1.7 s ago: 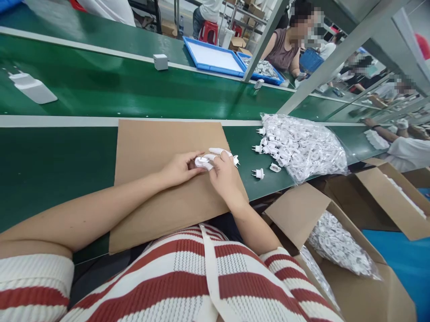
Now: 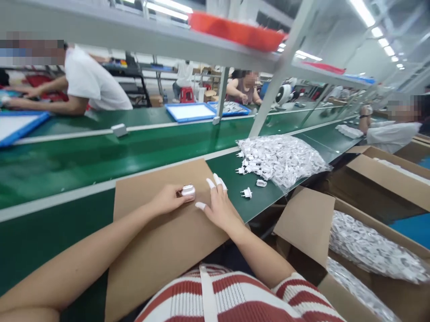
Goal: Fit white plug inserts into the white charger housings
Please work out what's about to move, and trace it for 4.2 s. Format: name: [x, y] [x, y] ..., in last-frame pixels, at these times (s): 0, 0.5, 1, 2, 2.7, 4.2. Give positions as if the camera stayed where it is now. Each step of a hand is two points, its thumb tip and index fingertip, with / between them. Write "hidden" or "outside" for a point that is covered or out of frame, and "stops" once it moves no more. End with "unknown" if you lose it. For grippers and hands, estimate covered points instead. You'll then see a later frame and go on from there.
white charger housing with plug insert: [188, 191] hidden hidden [114, 157] stops
right hand: [199, 202]/[206, 181] [210, 200]/[215, 179] [210, 194]/[228, 174] [210, 202]/[211, 184] [202, 208]/[215, 177] [210, 209]/[216, 184]

